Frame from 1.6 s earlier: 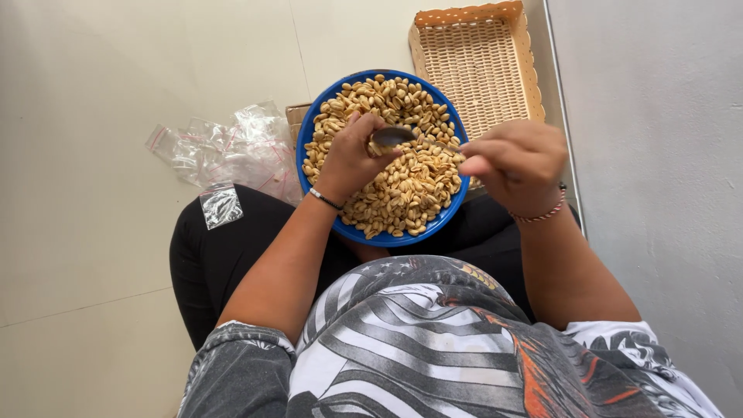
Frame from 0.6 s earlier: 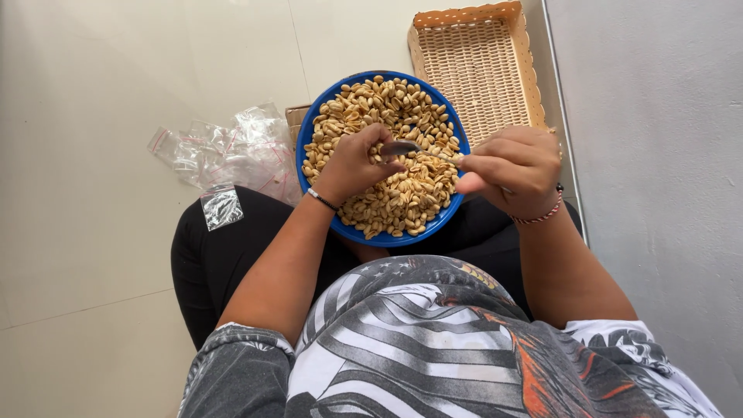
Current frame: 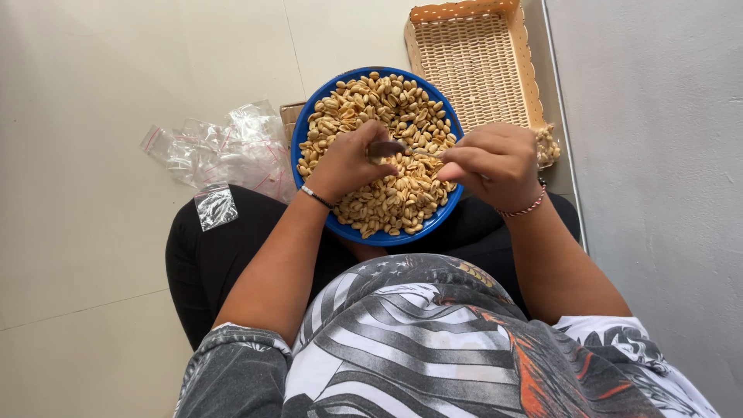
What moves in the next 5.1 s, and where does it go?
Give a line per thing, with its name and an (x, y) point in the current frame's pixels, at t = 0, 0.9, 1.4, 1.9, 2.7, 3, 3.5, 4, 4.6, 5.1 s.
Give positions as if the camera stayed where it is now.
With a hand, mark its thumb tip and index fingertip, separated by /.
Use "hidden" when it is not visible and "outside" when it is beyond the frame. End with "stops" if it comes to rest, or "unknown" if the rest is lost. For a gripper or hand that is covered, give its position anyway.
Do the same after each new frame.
metal spoon: (413, 152) (472, 127) (480, 128) (496, 136) (562, 80) hidden hidden hidden hidden hidden
small clear zip bag: (374, 157) (374, 153) (375, 153) (378, 152) (540, 87) (526, 122) (522, 126) (523, 127) (534, 123) (534, 123)
left hand: (395, 173)/(384, 144) (392, 177)/(399, 121) (403, 164)/(398, 152) (403, 170)/(393, 154) (339, 112)/(316, 67) (352, 122)/(342, 85) (350, 126)/(342, 93) (341, 123)/(328, 86) (224, 123)/(212, 120) (236, 133)/(242, 131)
right hand: (441, 171)/(440, 157) (394, 153)/(392, 152) (395, 158)/(394, 157) (397, 154)/(388, 138) (544, 88)/(555, 92) (533, 120)/(540, 122) (526, 120)/(540, 120) (533, 119)/(541, 123) (560, 97)/(562, 100) (579, 106)/(579, 101)

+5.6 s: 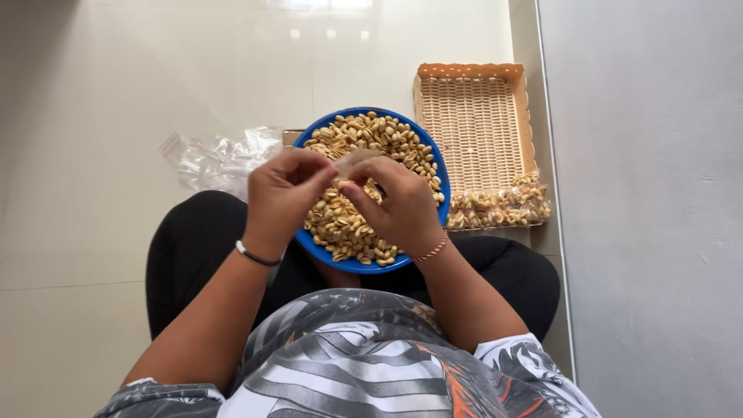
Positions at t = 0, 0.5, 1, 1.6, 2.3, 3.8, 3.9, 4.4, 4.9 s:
metal spoon: hidden hidden (337, 192) (353, 168) hidden hidden hidden (452, 176) (411, 180)
small clear zip bag: (354, 163) (288, 102) (240, 94) (181, 84) (375, 145) (360, 175) (361, 173) (311, 144) (336, 159)
left hand: (337, 167)/(331, 157) (288, 108)/(288, 114) (49, 66)/(63, 67) (187, 91)/(181, 106) (384, 171)/(385, 169) (374, 183)/(376, 154) (374, 181)/(376, 153) (326, 156)/(318, 123) (348, 176)/(346, 139)
right hand: (343, 184)/(349, 178) (345, 182)/(355, 175) (238, 213)/(200, 182) (255, 186)/(262, 180) (378, 165)/(383, 167) (386, 172)/(375, 175) (391, 169)/(373, 171) (498, 167)/(475, 168) (461, 150)/(431, 171)

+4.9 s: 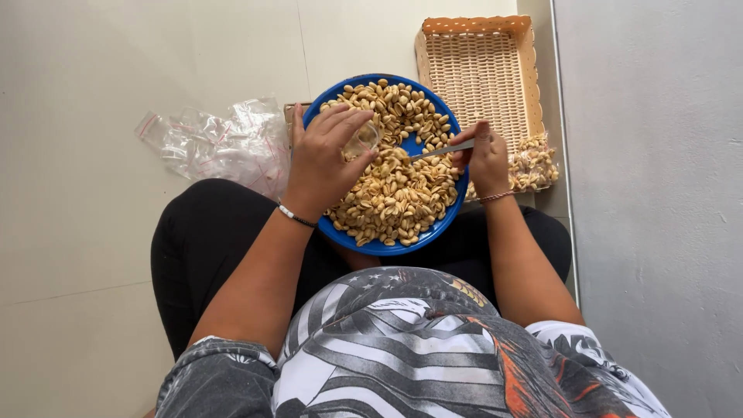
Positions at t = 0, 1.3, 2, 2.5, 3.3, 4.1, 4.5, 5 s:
metal spoon: (432, 152) (469, 128) (491, 131) (452, 138) (475, 121) (456, 130) (451, 130) (440, 136)
small clear zip bag: (361, 137) (382, 145) (370, 147) (362, 140) (373, 142) (379, 140) (376, 142) (371, 145)
left hand: (374, 155)/(372, 114) (387, 163)/(386, 128) (375, 159)/(378, 128) (373, 155)/(373, 121) (385, 157)/(380, 121) stops
right hand: (488, 118)/(451, 142) (544, 88)/(495, 118) (580, 109)/(521, 127) (492, 109)/(469, 131) (555, 80)/(505, 109) (506, 98)/(478, 128) (492, 114)/(475, 134) (473, 129)/(463, 142)

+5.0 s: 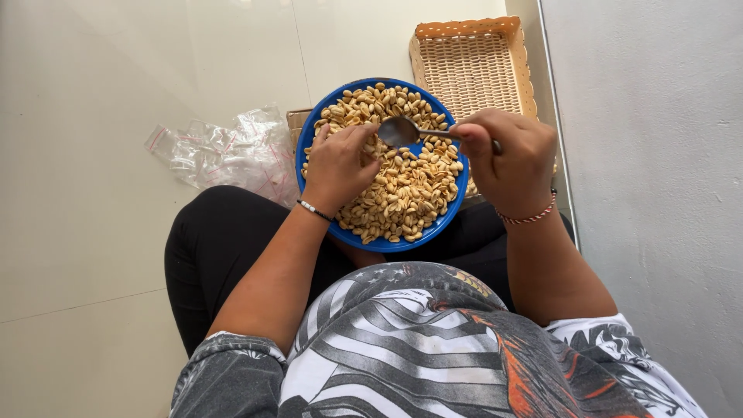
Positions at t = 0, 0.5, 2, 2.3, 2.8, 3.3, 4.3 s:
metal spoon: (434, 132) (423, 133) (426, 133) (432, 133) (494, 146) hidden hidden
small clear zip bag: (370, 147) (372, 149) (372, 146) (368, 144) (378, 160) (388, 149) (519, 140)
left hand: (380, 160)/(378, 127) (376, 161)/(373, 113) (377, 159)/(377, 111) (372, 156)/(376, 108) (384, 170)/(389, 90) (400, 164)/(398, 137) (346, 123)/(335, 89)
right hand: (464, 123)/(456, 137) (449, 141)/(442, 142) (452, 141)/(443, 138) (486, 138)/(465, 137) (398, 159)/(403, 160) (394, 160)/(410, 135) (523, 136)/(531, 133)

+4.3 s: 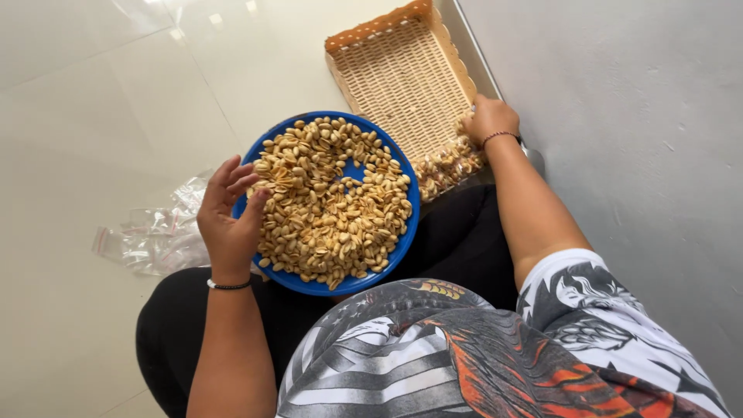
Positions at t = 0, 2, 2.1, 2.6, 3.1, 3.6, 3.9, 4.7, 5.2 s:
small clear zip bag: hidden hidden (142, 232) (193, 225) (187, 227) (231, 196) (278, 191) (312, 207) (323, 231)
left hand: (263, 188)/(238, 159) (136, 236)/(144, 229) (125, 231)/(131, 230) (140, 225)/(127, 234) (138, 233)/(128, 242) (157, 225)/(151, 230) (244, 207)/(232, 210) (321, 215)/(326, 216) (313, 219)/(316, 228)
right hand: (469, 119)/(477, 112) (640, 211)/(598, 213) (638, 223)/(581, 216) (276, 228)/(287, 215) (219, 210)/(219, 201) (253, 175)/(244, 170) (300, 177)/(305, 171) (334, 227)/(339, 220) (329, 224)/(329, 221)

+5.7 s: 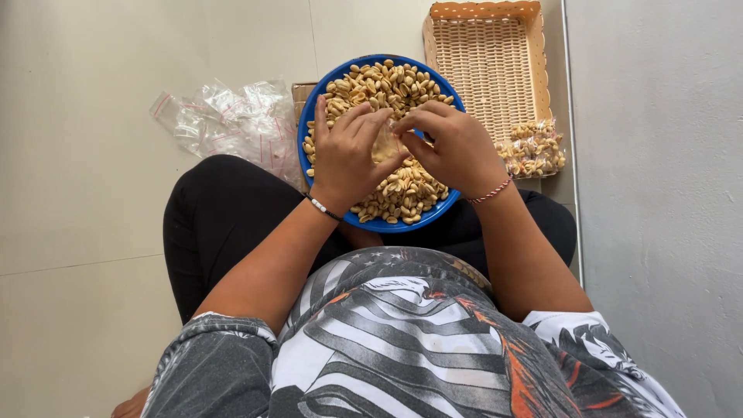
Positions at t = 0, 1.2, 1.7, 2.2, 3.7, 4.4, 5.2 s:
metal spoon: hidden (450, 119) (463, 122) (457, 106) (426, 133) (441, 131) (456, 117)
small clear zip bag: (387, 140) (361, 135) (364, 132) (376, 136) (377, 139) (367, 136) (384, 134)
left hand: (405, 146)/(393, 111) (380, 131)/(374, 127) (378, 127)/(368, 124) (379, 132)/(375, 129) (399, 139)/(387, 129) (387, 133)/(370, 126) (394, 138)/(379, 123)
right hand: (401, 134)/(399, 132) (491, 96)/(468, 113) (538, 78)/(489, 109) (502, 56)/(475, 94) (448, 125)/(454, 135) (483, 93)/(462, 119) (479, 96)/(480, 116)

